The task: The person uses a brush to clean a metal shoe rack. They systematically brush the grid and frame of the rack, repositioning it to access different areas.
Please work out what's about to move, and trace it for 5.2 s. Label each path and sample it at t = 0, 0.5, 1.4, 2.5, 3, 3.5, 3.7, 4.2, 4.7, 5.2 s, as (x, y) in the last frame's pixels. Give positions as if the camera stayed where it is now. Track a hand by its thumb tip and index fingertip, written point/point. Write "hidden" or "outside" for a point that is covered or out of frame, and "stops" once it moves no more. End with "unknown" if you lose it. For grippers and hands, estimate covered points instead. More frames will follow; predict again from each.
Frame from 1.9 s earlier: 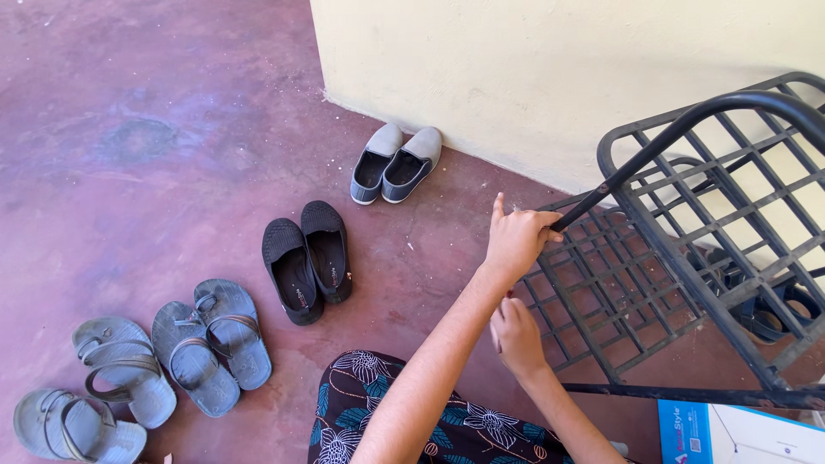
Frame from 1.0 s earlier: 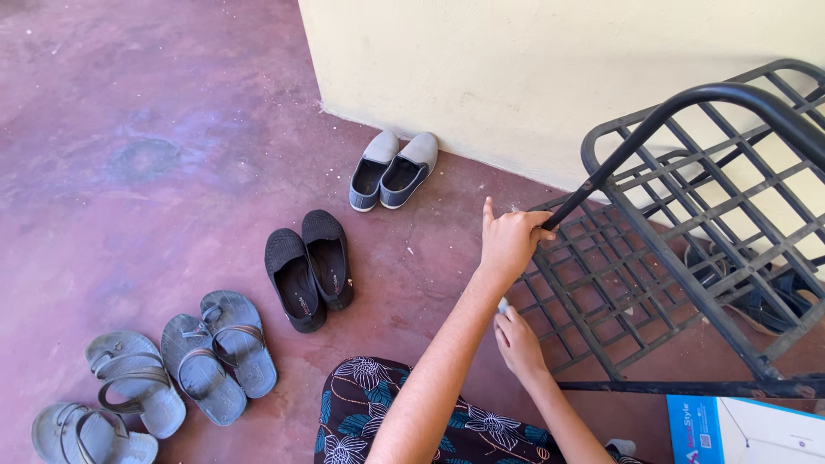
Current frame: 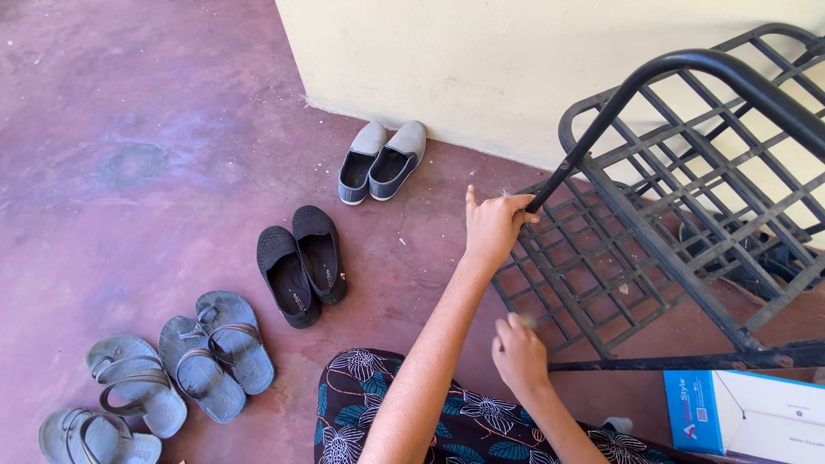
black metal shoe rack: (670, 219) (675, 210) (735, 232) (737, 227) (740, 231) (696, 245) stops
paintbrush with red handle: (522, 324) (537, 361) (554, 297) (535, 280) (519, 281) (569, 330) (543, 310) (506, 270) (504, 286) (497, 289)
left hand: (538, 212)/(538, 202) (537, 212)/(537, 204) (534, 209)/(531, 210) (527, 209)/(529, 207) (518, 222)/(522, 213) (466, 315)/(472, 309) (477, 324)/(483, 318) (557, 398)/(558, 377) (517, 357)/(514, 338) (504, 351)/(502, 332)
right hand: (500, 337)/(502, 333) (517, 383)/(519, 382) (547, 346)/(547, 339) (515, 322)/(510, 307) (520, 329)/(513, 317) (553, 337)/(560, 327) (548, 311)/(548, 304) (511, 281)/(516, 275) (505, 301)/(511, 290) (492, 301)/(500, 287)

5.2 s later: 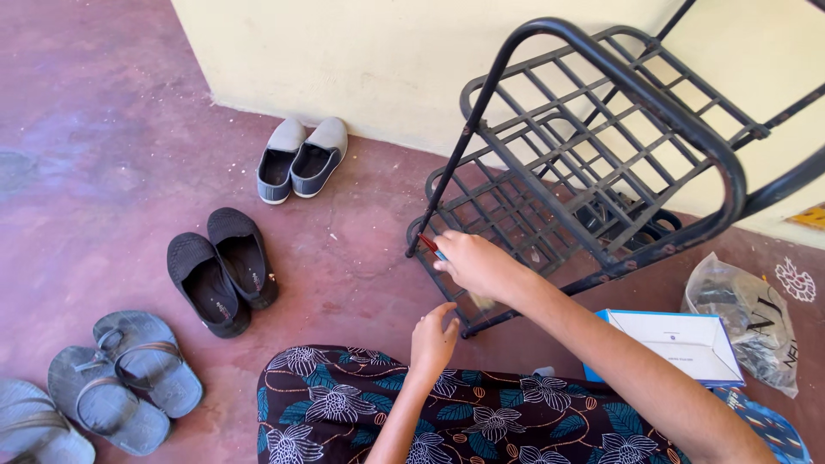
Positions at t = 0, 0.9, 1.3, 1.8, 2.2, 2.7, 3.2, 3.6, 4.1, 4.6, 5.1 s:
black metal shoe rack: (580, 174) (580, 174) (580, 174) (580, 174) (580, 174) (580, 174) (580, 174) (580, 174) (584, 146) (618, 152) (619, 152)
paintbrush with red handle: (445, 259) (416, 238) (556, 217) (545, 199) (508, 163) (487, 141) (664, 201) (643, 343) (553, 273) (571, 211) (514, 264)
left hand: (455, 319)/(452, 302) (451, 312)/(446, 297) (477, 306)/(473, 289) (485, 311)/(481, 293) (479, 322)/(473, 304) (464, 328)/(458, 309) (476, 321)/(470, 302) (545, 320)/(537, 288) (483, 287)/(479, 283) (470, 263)/(458, 254) (404, 243)/(402, 232)
right hand: (442, 270)/(447, 257) (421, 257)/(413, 246) (527, 218)/(542, 194) (525, 203)/(539, 187) (496, 175)/(503, 160) (461, 127)/(467, 106) (676, 225)/(671, 200) (656, 392)/(659, 372) (572, 335)/(570, 314) (568, 285)/(575, 269) (517, 325)/(518, 317)

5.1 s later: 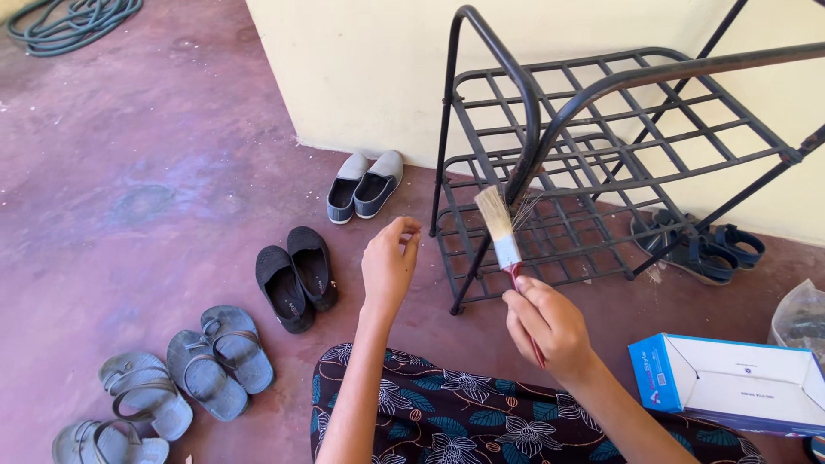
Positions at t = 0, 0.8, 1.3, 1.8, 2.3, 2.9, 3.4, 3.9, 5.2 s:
black metal shoe rack: (586, 155) (586, 155) (613, 158) (605, 151) (603, 147) (598, 148) (596, 150) (601, 149) (618, 145)
paintbrush with red handle: (509, 258) (526, 258) (510, 244) (532, 296) (477, 341) (475, 317) (485, 324) (534, 292) (500, 290)
left hand: (417, 238)/(415, 229) (517, 207)/(497, 179) (511, 184)/(512, 167) (512, 181)/(516, 161) (514, 177)/(517, 162) (511, 182)/(517, 160) (505, 188)/(518, 160) (499, 193)/(513, 163) (505, 207)/(500, 175)
right hand: (512, 314)/(510, 304) (559, 265)/(549, 267) (543, 231)/(539, 236) (559, 305)/(549, 306) (482, 344)/(479, 343) (484, 327)/(482, 325) (485, 314)/(482, 318) (525, 301)/(521, 302) (520, 299)/(513, 299)

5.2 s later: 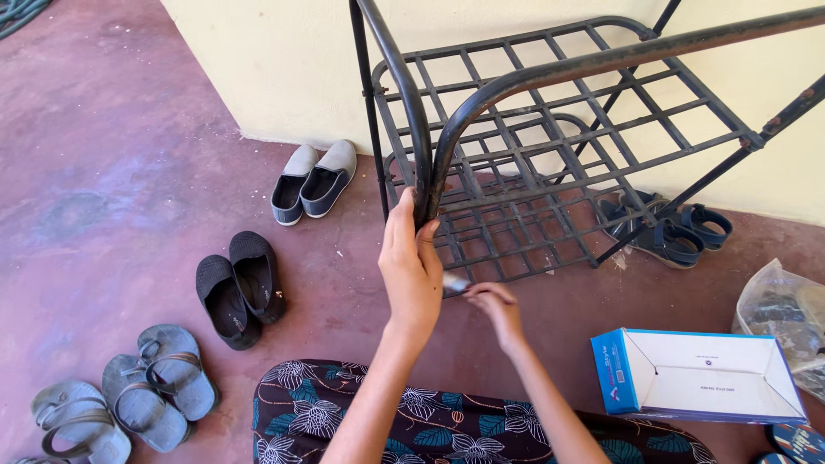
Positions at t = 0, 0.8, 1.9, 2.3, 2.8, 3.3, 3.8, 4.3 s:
black metal shoe rack: (541, 142) (545, 133) (556, 133) (556, 131) (552, 155) (542, 165) (539, 157) (542, 158)
paintbrush with red handle: (463, 286) (465, 276) (444, 250) (586, 237) (555, 210) (599, 105) (550, 62) (705, 163)
left hand: (423, 220)/(411, 186) (423, 224)/(414, 189) (429, 228)/(419, 197) (428, 228)/(415, 197) (442, 213)/(419, 189) (434, 209)/(424, 191) stops
right hand: (485, 295)/(477, 295) (486, 280)/(482, 279) (455, 250)/(452, 248) (577, 252)/(577, 248) (588, 246)/(580, 237) (621, 112)/(614, 105) (568, 53)/(558, 55) (713, 167)/(701, 168)

